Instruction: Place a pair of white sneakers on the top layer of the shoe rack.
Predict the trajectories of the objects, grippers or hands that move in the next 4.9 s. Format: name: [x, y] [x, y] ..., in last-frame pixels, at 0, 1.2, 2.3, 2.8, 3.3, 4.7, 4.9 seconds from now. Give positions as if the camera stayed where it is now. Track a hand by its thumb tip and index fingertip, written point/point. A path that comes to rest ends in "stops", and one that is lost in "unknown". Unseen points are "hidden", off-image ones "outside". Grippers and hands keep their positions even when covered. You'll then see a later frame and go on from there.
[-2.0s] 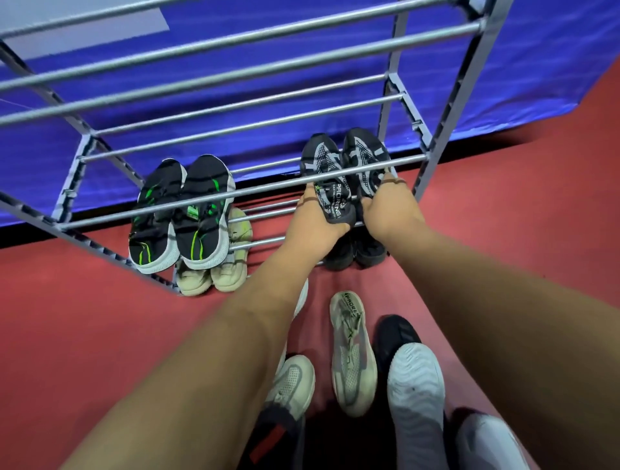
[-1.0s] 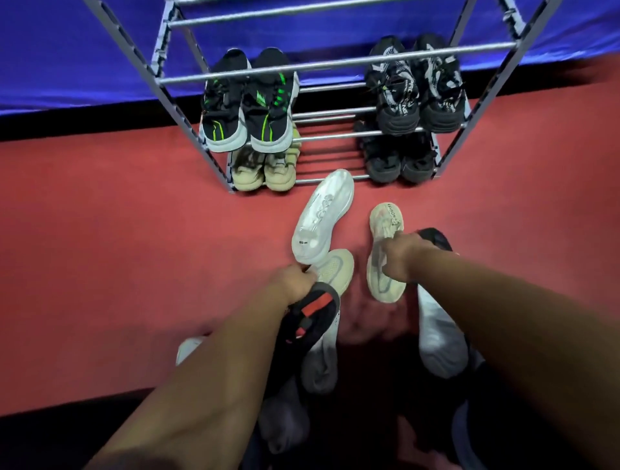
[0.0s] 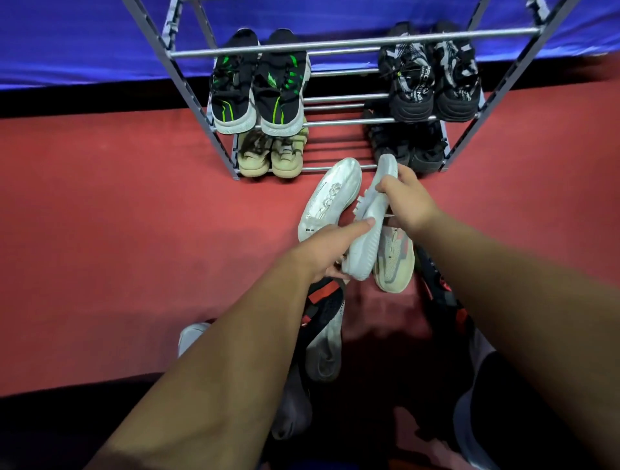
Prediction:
chunky white sneaker: [329, 199] [329, 202] [317, 232] [210, 53] outside outside outside
chunky white sneaker: [370, 217] [363, 194] [361, 223] [337, 23] outside outside outside
left hand: [375, 219]/[367, 241] [338, 238]/[305, 213] [322, 232]/[293, 232] [146, 14]/[79, 11] outside [210, 36]/[184, 4] [201, 31]/outside
right hand: [378, 187]/[378, 172] [346, 233]/[371, 224] [369, 253]/[387, 242] [349, 48]/[381, 3] outside [243, 19]/outside [229, 7]/outside

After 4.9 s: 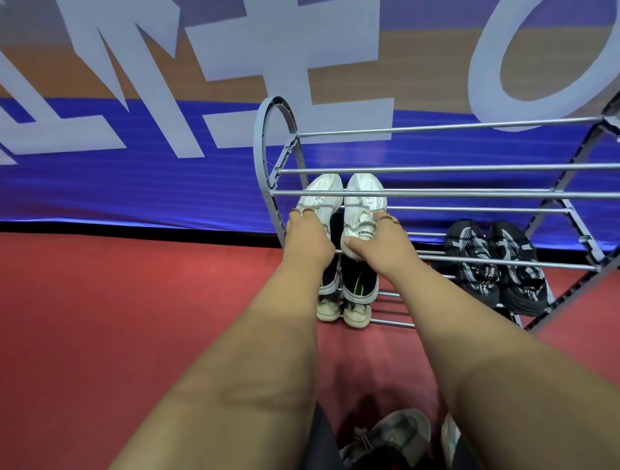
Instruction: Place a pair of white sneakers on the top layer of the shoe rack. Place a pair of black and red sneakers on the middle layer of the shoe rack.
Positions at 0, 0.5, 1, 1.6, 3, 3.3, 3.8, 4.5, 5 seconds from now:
chunky white sneaker: [319, 204] [318, 209] [307, 217] stops
chunky white sneaker: [364, 207] [358, 214] [350, 218] stops
black and red sneaker: [384, 459] [384, 459] [384, 459] outside [429, 439] [436, 440] outside [451, 455] [455, 455]
black and red sneaker: outside outside outside outside outside [533, 445] [464, 426] [398, 427] [391, 418]
left hand: [317, 243]/[308, 220] [297, 246]/[297, 232] [348, 285]/[337, 299] outside [397, 459]/[385, 394] outside/[400, 437] [415, 429]/[423, 443] [419, 455]/[374, 444] [411, 457]/[365, 429]
right hand: [341, 240]/[368, 221] [365, 249]/[372, 234] [398, 298]/[407, 306] outside outside [504, 457]/[550, 464] [446, 438]/[476, 419] outside outside

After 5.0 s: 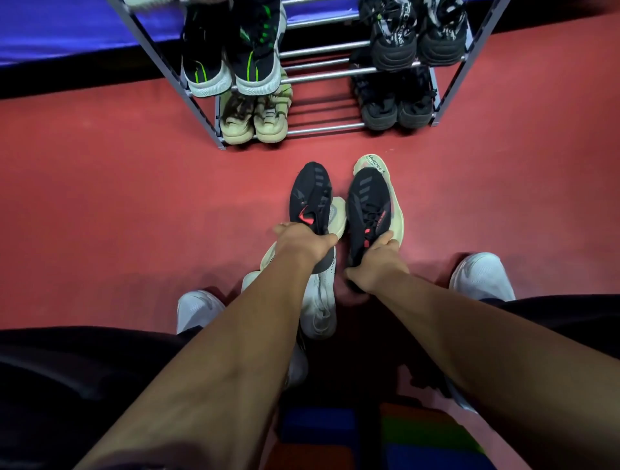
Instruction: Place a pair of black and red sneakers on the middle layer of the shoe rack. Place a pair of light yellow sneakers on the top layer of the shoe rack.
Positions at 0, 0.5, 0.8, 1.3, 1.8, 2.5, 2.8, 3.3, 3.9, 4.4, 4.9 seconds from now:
black and red sneaker: [368, 218] [383, 200] [463, 85] outside outside outside outside outside outside stops
black and red sneaker: [311, 208] [315, 199] [308, 102] outside outside outside outside outside outside stops
left hand: [332, 235]/[292, 229] [334, 224]/[315, 224] [322, 125]/[291, 127] outside outside outside outside outside outside [295, 87]/[286, 105] [282, 291]/[268, 283]
right hand: [343, 269]/[396, 229] [370, 213]/[384, 213] [449, 88]/[477, 94] outside outside outside outside outside outside outside/[404, 13] [346, 265]/[349, 270]

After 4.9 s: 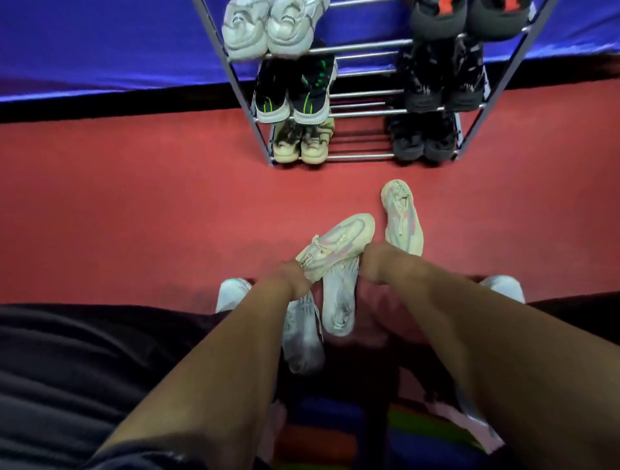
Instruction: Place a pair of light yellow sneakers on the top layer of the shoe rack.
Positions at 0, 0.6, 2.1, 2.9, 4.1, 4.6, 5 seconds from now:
light yellow sneaker: [334, 247] [338, 246] [348, 255] [355, 233] outside outside outside
light yellow sneaker: [402, 220] [401, 220] [318, 226] [320, 228] [270, 75] outside outside
left hand: [310, 282]/[298, 276] [317, 276]/[300, 250] [294, 222]/[287, 220] [329, 266]/[297, 242] [252, 56]/[254, 54] outside outside
right hand: [368, 267]/[370, 273] [393, 267]/[425, 240] [355, 215]/[337, 182] [333, 256]/[360, 242] outside outside outside

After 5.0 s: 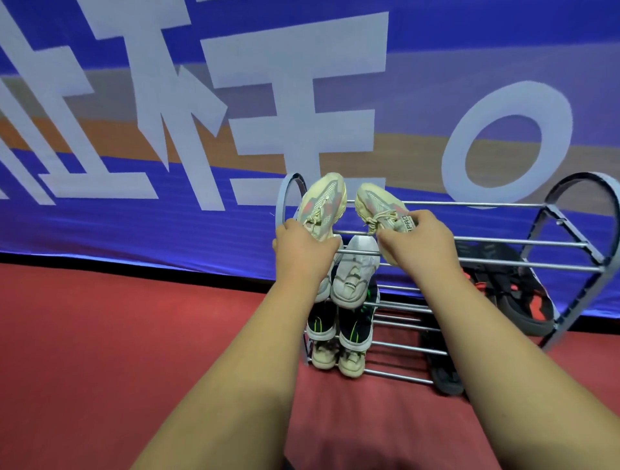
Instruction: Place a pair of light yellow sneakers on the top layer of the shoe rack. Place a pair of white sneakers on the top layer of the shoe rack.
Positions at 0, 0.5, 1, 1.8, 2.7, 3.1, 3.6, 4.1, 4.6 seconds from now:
light yellow sneaker: [385, 215] [375, 205] [366, 215] [354, 219] stops
light yellow sneaker: [321, 207] [324, 203] [325, 215] [315, 217] [309, 219] stops
left hand: [340, 240]/[307, 233] [340, 220]/[306, 217] [326, 251]/[307, 227] [315, 247]/[296, 234] [331, 358]/[322, 367] outside outside outside [355, 461]/outside
right hand: [382, 230]/[401, 218] [365, 213]/[387, 203] [352, 238]/[377, 216] [334, 244]/[359, 222] [364, 355]/[378, 339] outside outside outside outside

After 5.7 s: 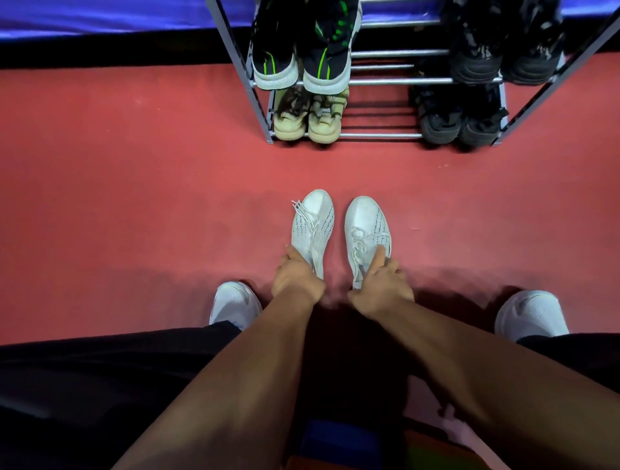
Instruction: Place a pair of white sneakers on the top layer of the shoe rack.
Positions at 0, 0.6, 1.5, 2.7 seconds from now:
white knit sneaker: [367, 237] [464, 97] hidden outside
left hand: [318, 282]/[285, 247] [378, 202]/[341, 188] outside outside
right hand: [348, 289]/[386, 244] [453, 115]/[492, 132] unknown

